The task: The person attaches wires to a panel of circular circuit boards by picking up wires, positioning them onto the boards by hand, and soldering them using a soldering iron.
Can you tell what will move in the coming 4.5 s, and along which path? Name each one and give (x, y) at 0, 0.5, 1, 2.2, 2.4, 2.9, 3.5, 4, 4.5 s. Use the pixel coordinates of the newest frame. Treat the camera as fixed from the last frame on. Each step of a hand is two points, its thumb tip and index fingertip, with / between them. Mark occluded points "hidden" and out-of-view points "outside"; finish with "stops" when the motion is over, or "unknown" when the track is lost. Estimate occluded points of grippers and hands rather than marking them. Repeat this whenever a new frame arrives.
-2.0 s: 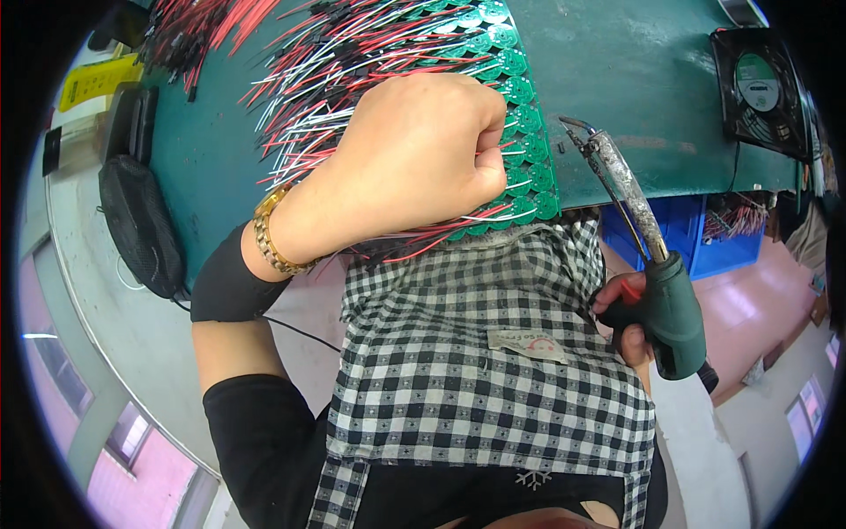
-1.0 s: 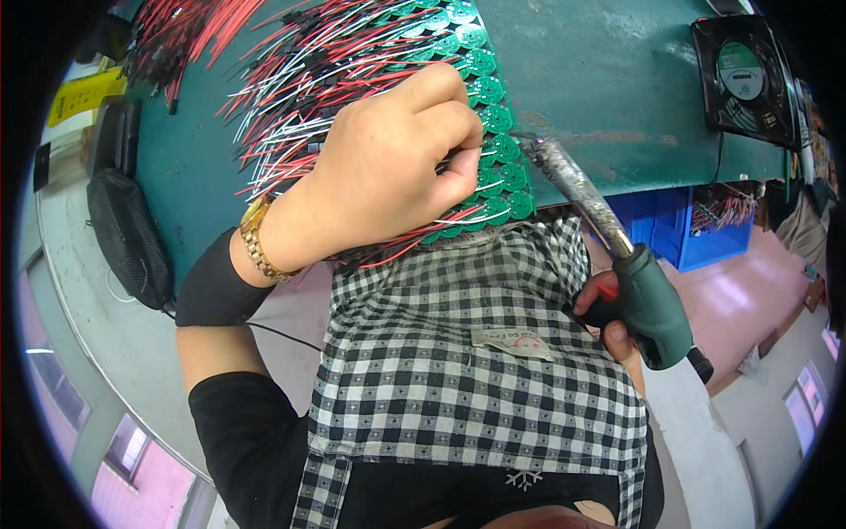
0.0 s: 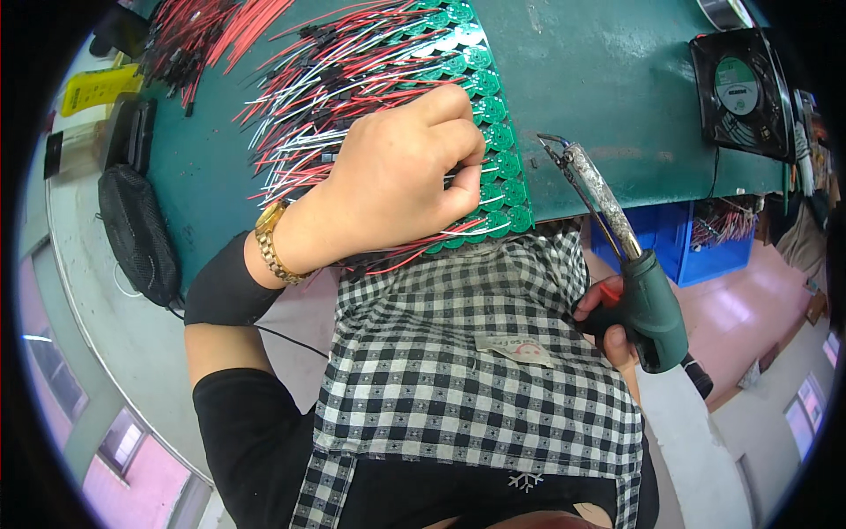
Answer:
green soldering gun: (640, 267) (648, 266) (659, 338) (662, 266) (649, 265) (613, 251) (601, 253) (624, 270) (606, 254)
green circuit board panel with wires: (416, 87) (399, 108) (288, 85) (397, 73) stops
red and black connector wire: hidden hidden hidden hidden (485, 133) (447, 139) (442, 145) (439, 148) (451, 149)
left hand: (458, 161)/(461, 157) (460, 291)/(510, 201) (389, 280)/(393, 220) (464, 151)/(469, 148) (473, 138)/(473, 127) (451, 131)/(448, 127) (440, 137)/(439, 136) (438, 139)/(434, 138) (451, 142)/(451, 138)
right hand: (607, 336)/(598, 282) (617, 351)/(612, 276) (601, 431)/(621, 339) (618, 337)/(632, 265) (609, 333)/(619, 262) (584, 331)/(588, 258) (570, 329)/(567, 280) (587, 347)/(592, 271) (581, 329)/(571, 279)

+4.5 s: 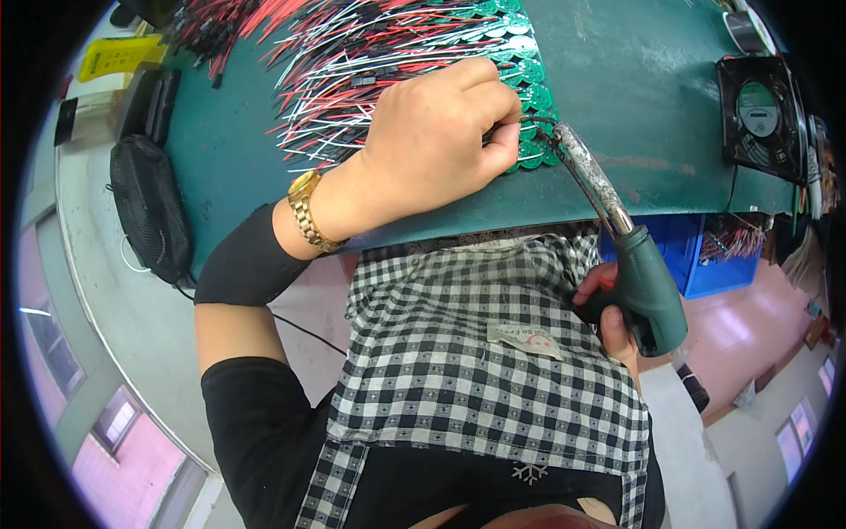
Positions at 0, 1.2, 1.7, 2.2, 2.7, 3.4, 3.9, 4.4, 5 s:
green soldering gun: (632, 243) (677, 312) (685, 312) (677, 254) (659, 252) (639, 248) (673, 260) (647, 269) (632, 255)
red and black connector wire: hidden hidden hidden outside (512, 130) (511, 132) (506, 133) (492, 133) (502, 141)
left hand: (498, 121)/(499, 117) outside unknown
right hand: (606, 312)/(597, 266) (619, 374)/(633, 318) (622, 384)/(643, 318) (634, 311)/(637, 262) (645, 323)/(629, 276) (618, 311)/(609, 285) (630, 325)/(642, 254) (617, 330)/(618, 283) (607, 322)/(600, 287)

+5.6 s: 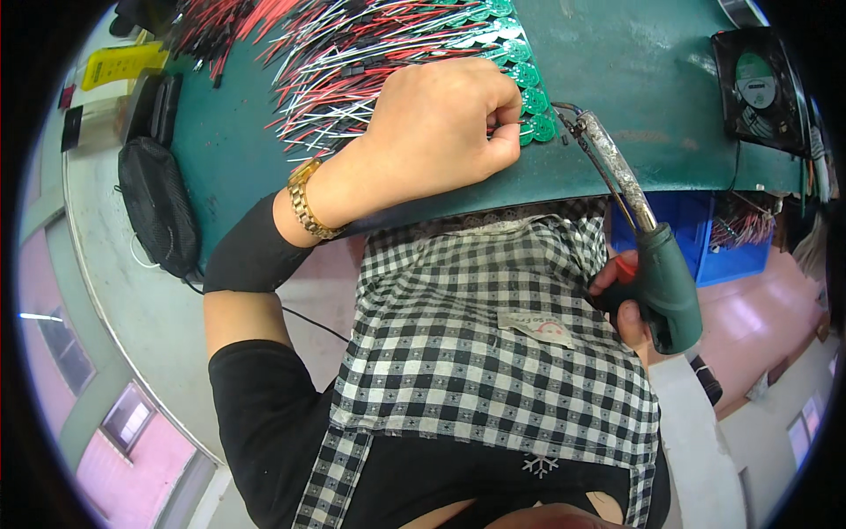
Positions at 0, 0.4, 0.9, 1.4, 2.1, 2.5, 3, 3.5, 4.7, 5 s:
green soldering gun: (656, 239) (701, 239) hidden (718, 41) hidden hidden hidden (764, 63) hidden hidden
green circuit board panel with wires: (443, 46) (443, 46) (416, 77) (421, 123) stops
left hand: (500, 122)/(495, 118) (509, 138)/(503, 131) outside outside outside unknown
right hand: (623, 313)/(615, 249) (669, 296)/(686, 266) unknown

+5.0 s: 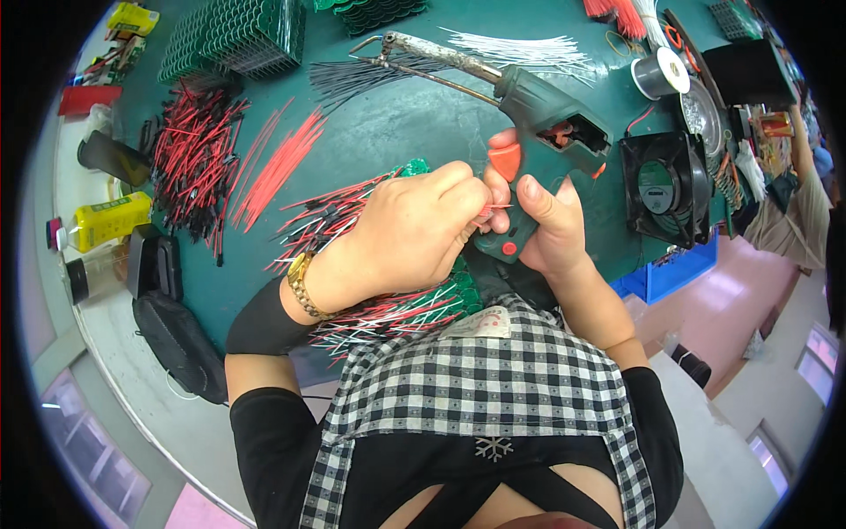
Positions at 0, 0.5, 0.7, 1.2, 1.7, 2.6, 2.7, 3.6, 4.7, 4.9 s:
green soldering gun: (521, 90) (532, 97) (515, 98) (557, 111) (517, 210) (484, 223) (482, 224) (518, 208) (506, 241) (502, 242)
bunch of red wires: (486, 210) (486, 221) (487, 215) (374, 149) (361, 168) (360, 171) (361, 172) (364, 174) (383, 187) (382, 187)
left hand: (478, 211)/(473, 208) (481, 217)/(468, 215) (489, 221)/(479, 213) (380, 150)/(379, 143) (368, 171)/(363, 168) (365, 176)/(358, 169) (364, 175)/(358, 170) (366, 177)/(359, 172) (383, 198)/(377, 194) (380, 198)/(376, 194)
right hand: (521, 188)/(500, 139) (496, 206)/(506, 143) (509, 205)/(497, 143) (545, 189)/(525, 153) (502, 277)/(502, 232) (464, 286)/(474, 253) (463, 287)/(474, 255) (489, 272)/(501, 229) (493, 298)/(492, 271) (491, 297)/(490, 280)

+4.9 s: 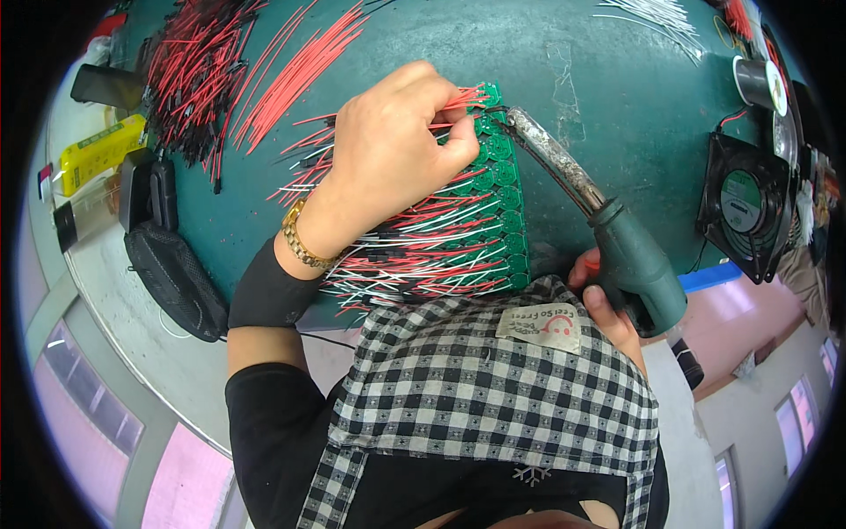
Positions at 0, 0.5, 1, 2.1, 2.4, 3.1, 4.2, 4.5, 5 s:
green soldering gun: (609, 220) (607, 220) (626, 233) (615, 237) (627, 238) (582, 219) hidden hidden (801, 322)
bunch of red wires: (457, 102) (459, 103) (457, 101) (469, 130) (452, 130) (446, 129) (530, 79) (548, 87) (554, 108)
left hand: (452, 117)/(447, 111) (452, 119)/(444, 113) (448, 119)/(443, 113) (459, 140)/(454, 133) (445, 144)/(440, 134) (439, 142)/(434, 132) (534, 90)/(534, 83) (547, 97)/(545, 92) (554, 115)/(551, 113)
right hand: (581, 290)/(580, 263) (571, 291)/(572, 267) (591, 308)/(595, 249) (579, 313)/(583, 273) (590, 311)/(599, 258) (561, 295)/(565, 260) (807, 214)/(814, 210) (818, 273)/(827, 266) (774, 351)/(786, 328)

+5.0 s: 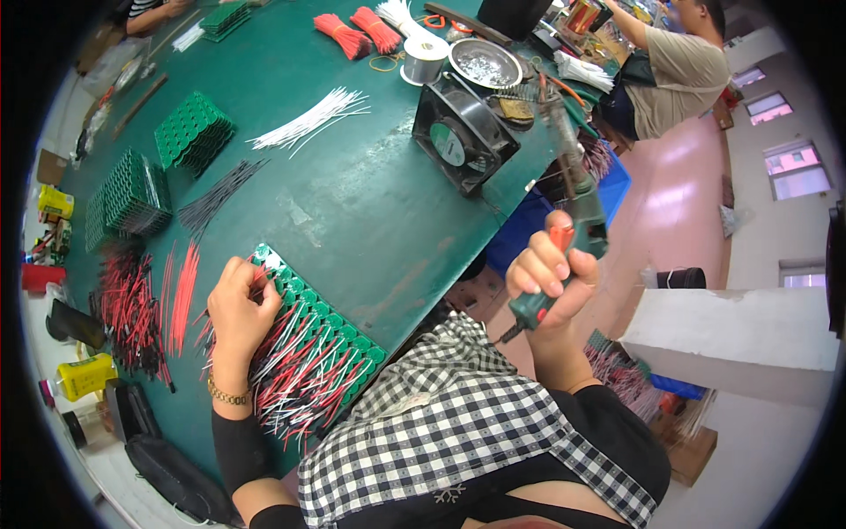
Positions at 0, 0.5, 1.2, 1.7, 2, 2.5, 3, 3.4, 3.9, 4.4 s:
green soldering gun: (582, 198) (483, 284) (364, 352) (360, 367) (362, 362) (379, 352) (397, 348) (400, 351) (387, 363) (375, 364)
bunch of red wires: (259, 282) (241, 299) (253, 337) (261, 339) (264, 339) (264, 337) (246, 343) (268, 352) stops
left hand: (264, 284)/(256, 287) (238, 305)/(240, 299) (255, 347)/(252, 342) (263, 349)/(257, 346) (266, 349)/(260, 347) (264, 347)/(259, 345) (246, 347)/(244, 342) (272, 359)/(265, 352) stops
right hand: (582, 254)/(569, 225) (465, 339)/(457, 305) (369, 409)/(364, 371) (355, 419)/(370, 385) (366, 414)/(369, 388) (377, 406)/(380, 366) (400, 404)/(396, 359) (400, 405)/(394, 362) (394, 412)/(381, 380) (376, 412)/(380, 380)

